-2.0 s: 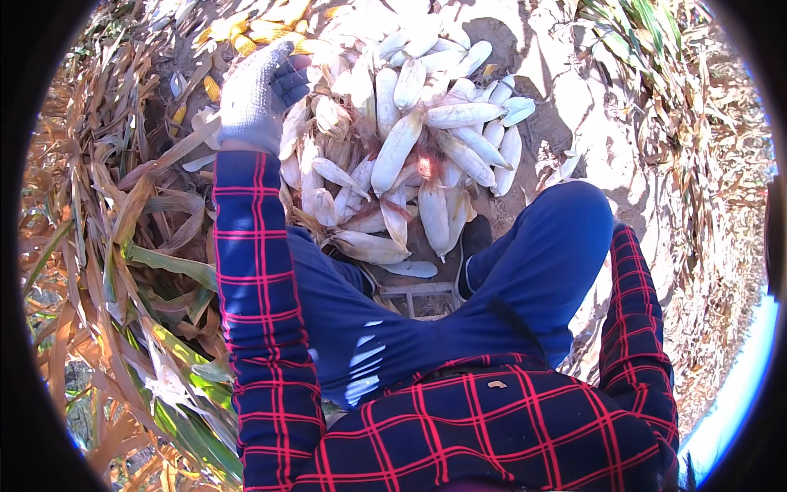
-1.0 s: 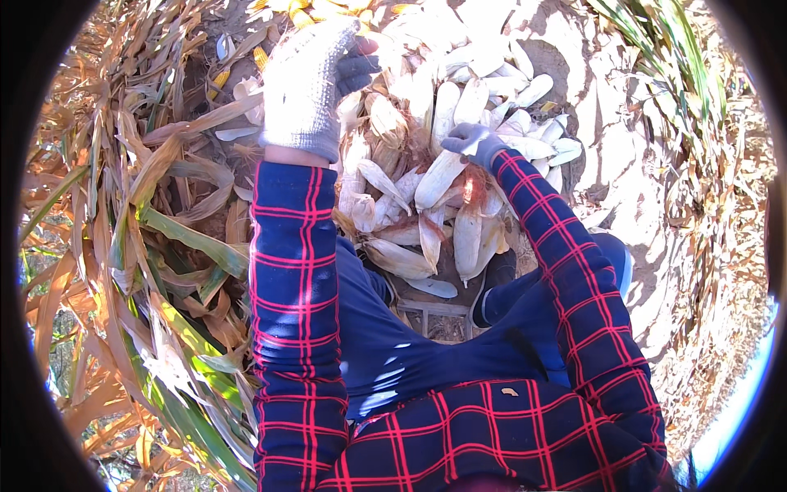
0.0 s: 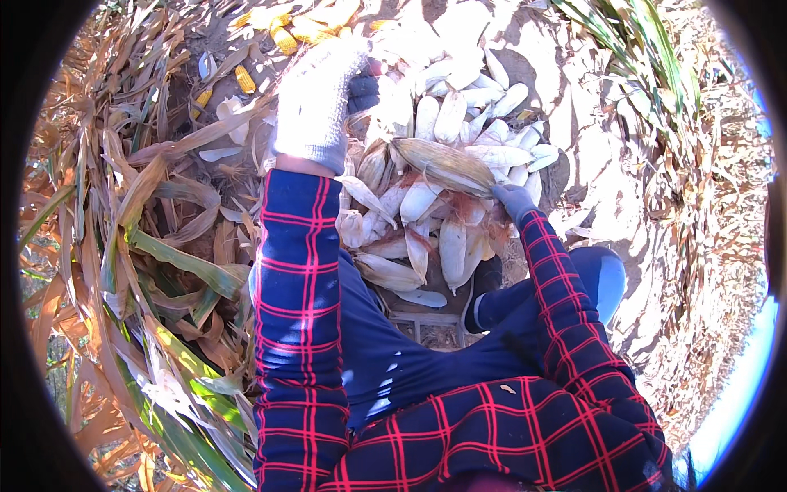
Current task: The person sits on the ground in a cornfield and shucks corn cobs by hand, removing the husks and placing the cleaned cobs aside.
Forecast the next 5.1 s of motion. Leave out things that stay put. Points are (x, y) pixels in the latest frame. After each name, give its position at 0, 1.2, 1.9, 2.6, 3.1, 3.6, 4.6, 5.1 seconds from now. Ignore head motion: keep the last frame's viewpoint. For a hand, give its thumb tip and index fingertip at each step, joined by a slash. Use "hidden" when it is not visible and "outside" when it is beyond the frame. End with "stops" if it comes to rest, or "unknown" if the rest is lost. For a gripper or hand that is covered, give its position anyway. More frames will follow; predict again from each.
corn ear with tan husk: (445, 166) (387, 198) (475, 199) (642, 113) (484, 194) (481, 200) (480, 167) (474, 163)
left hand: (352, 48)/(365, 54) (376, 53)/(385, 51) (388, 48)/(392, 49) (409, 56)/(410, 60) (413, 55)/(412, 59) (406, 57)/(410, 75) (443, 180)/(446, 169) (432, 166)/(416, 161)
right hand: (490, 186)/(490, 194) (406, 236)/(419, 210) (464, 235)/(486, 221) (589, 144)/(606, 117) (474, 214)/(478, 212) (473, 218)/(476, 219) (518, 179)/(524, 138) (517, 185)/(524, 138)

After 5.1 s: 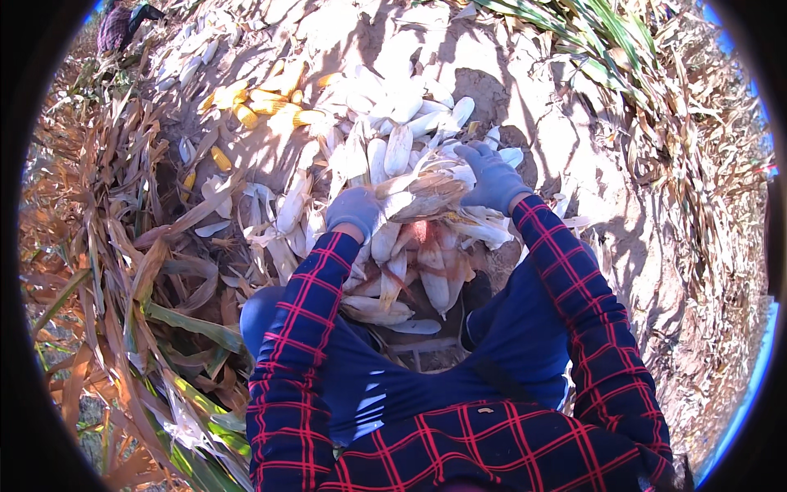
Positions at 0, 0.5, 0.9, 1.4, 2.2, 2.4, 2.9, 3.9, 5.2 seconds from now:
corn ear with tan husk: (424, 188) (401, 165) (413, 173) (406, 169) (406, 169) (407, 164) (411, 155) (334, 197) (379, 180)
torn corn husk: hidden hidden (444, 149) (628, 271) hidden hidden hidden hidden hidden
left hand: (382, 203)/(369, 202) (390, 182)/(350, 191) (409, 173)/(390, 171) (368, 159)/(358, 160) (346, 182)/(330, 171) (356, 183)/(341, 170) (359, 186)/(342, 180) (309, 145)/(310, 137) (395, 208)/(369, 189)
right hand: (465, 196)/(460, 149) (461, 179)/(457, 135) (461, 158)/(453, 137) (622, 246)/(632, 232) (453, 181)/(455, 183) (415, 181)/(429, 179) (437, 181)/(434, 181) (600, 249)/(608, 230) (464, 140)/(468, 126)

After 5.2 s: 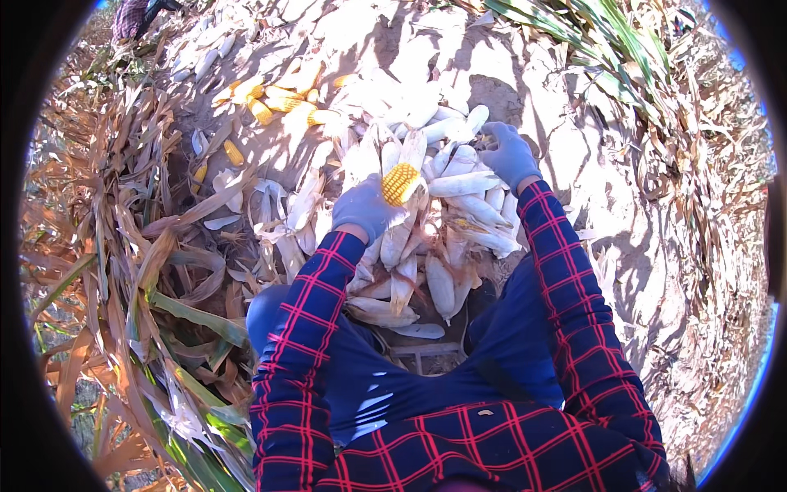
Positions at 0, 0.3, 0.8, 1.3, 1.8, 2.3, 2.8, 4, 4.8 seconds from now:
corn ear with tan husk: (398, 184) (413, 178) (412, 195) (418, 245) hidden hidden hidden (276, 131) (276, 131)
corn ear with white husk: (440, 285) (440, 285) (440, 285) (440, 285) (440, 285) (440, 285) (439, 269) (413, 228) (563, 142)
left hand: (410, 212)/(384, 191) (412, 200)/(392, 178) (424, 197)/(413, 176) (436, 220)/(433, 225) (263, 131)/(279, 138) (306, 127)/(321, 125) (321, 133)/(335, 132) (386, 229)/(401, 204) (362, 154)/(354, 137)
right hand: (481, 149)/(486, 135) (427, 157)/(415, 174) (477, 112)/(468, 138) (501, 141)/(515, 141) (529, 149)/(533, 143) (440, 282)/(454, 272) (431, 276)/(444, 274) (426, 262)/(427, 224) (522, 151)/(551, 147)

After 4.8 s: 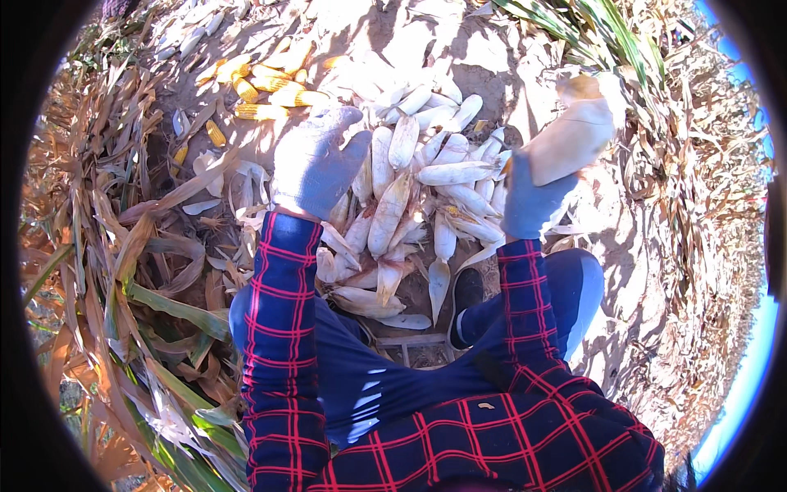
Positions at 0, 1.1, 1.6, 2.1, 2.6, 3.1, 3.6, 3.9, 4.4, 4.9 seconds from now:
corn ear with white husk: (568, 140) (423, 172) (451, 178) (433, 147) (449, 154) (418, 139) (418, 191) (418, 201) (433, 181) (449, 161)
left hand: (365, 136)/(357, 117) (366, 154)/(343, 167) (407, 164)/(424, 172) (371, 128)/(392, 150) (391, 138)/(414, 160) (354, 121)/(374, 146) (403, 159)/(383, 181) (399, 177)/(381, 192) (388, 156)/(385, 184) (392, 144)/(396, 173)
right hand: (526, 146)/(552, 144) (453, 200)/(464, 173) (499, 155)/(492, 135) (465, 151)/(471, 118) (499, 135)/(495, 112) (454, 153)/(460, 122) (487, 172)/(498, 143) (498, 169)/(506, 146) (459, 216)/(456, 170) (476, 162)/(477, 135)

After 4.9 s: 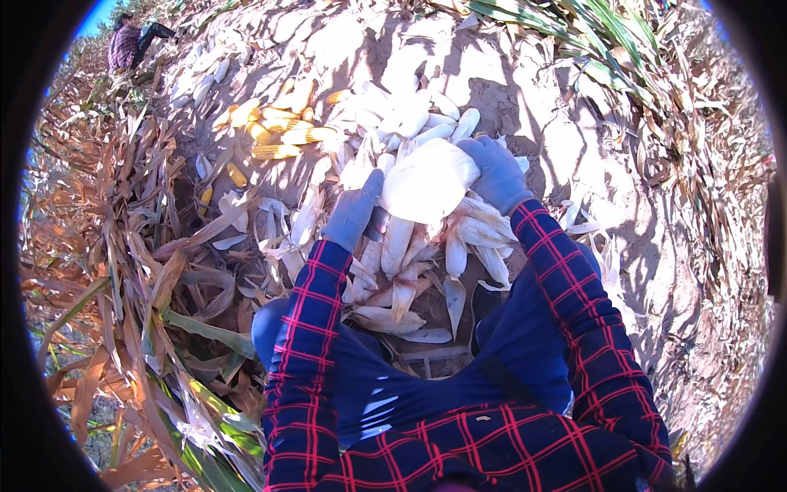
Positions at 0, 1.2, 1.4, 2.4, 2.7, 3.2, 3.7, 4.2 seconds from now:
corn ear with white husk: (428, 180) (414, 155) (440, 175) (453, 179) stops
corn ear with streaked pale husk: hidden (474, 244) (474, 244) (474, 244) (474, 244) (474, 244) (474, 244) (463, 222)
loose pale corn husk: hidden hidden hidden hidden (511, 241) (594, 177) hidden hidden
left hand: (377, 172)/(388, 197) (376, 149)/(377, 170) (411, 175)/(401, 184) (368, 160)/(371, 164) (364, 171)/(363, 175) (376, 176)/(373, 179) (382, 186)/(375, 184) (382, 197)/(376, 196)
right hand: (463, 175)/(459, 150) (466, 178)/(473, 122) (466, 183)/(463, 160) (488, 243)/(491, 216) (475, 250)/(481, 229) (595, 196)/(604, 187) (517, 227)/(520, 217) (471, 251)/(487, 233)

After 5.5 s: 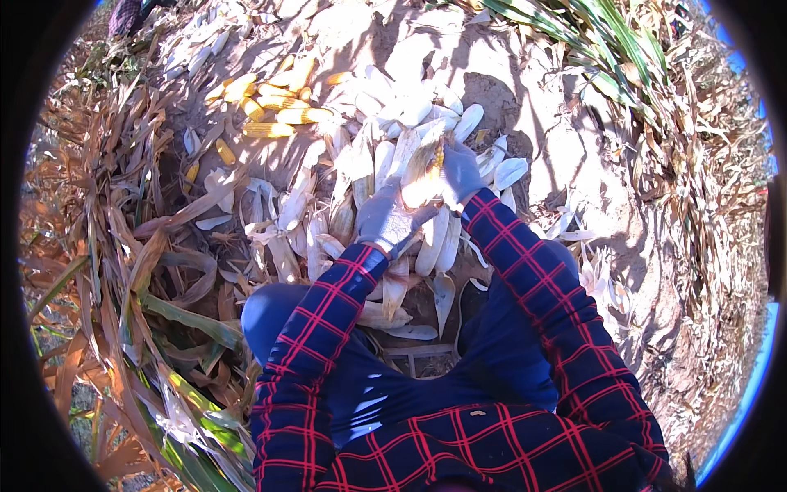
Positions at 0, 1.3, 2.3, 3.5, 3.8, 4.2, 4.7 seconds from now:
corn ear with streaked pale husk: (422, 166) (351, 178) (388, 169) (338, 155) (350, 165) (371, 170) (398, 178)
left hand: (436, 206)/(412, 187) (345, 142)/(329, 136) (407, 176)/(382, 154) (301, 137)/(303, 133) (365, 166)/(351, 145) (399, 184)/(389, 145) (370, 144)/(401, 171)
right hand: (436, 137)/(426, 144) (414, 179)/(430, 152) (402, 133)/(400, 131) (473, 114)/(464, 120) (436, 136)/(450, 120) (380, 155)/(377, 148) (411, 141)/(405, 134)

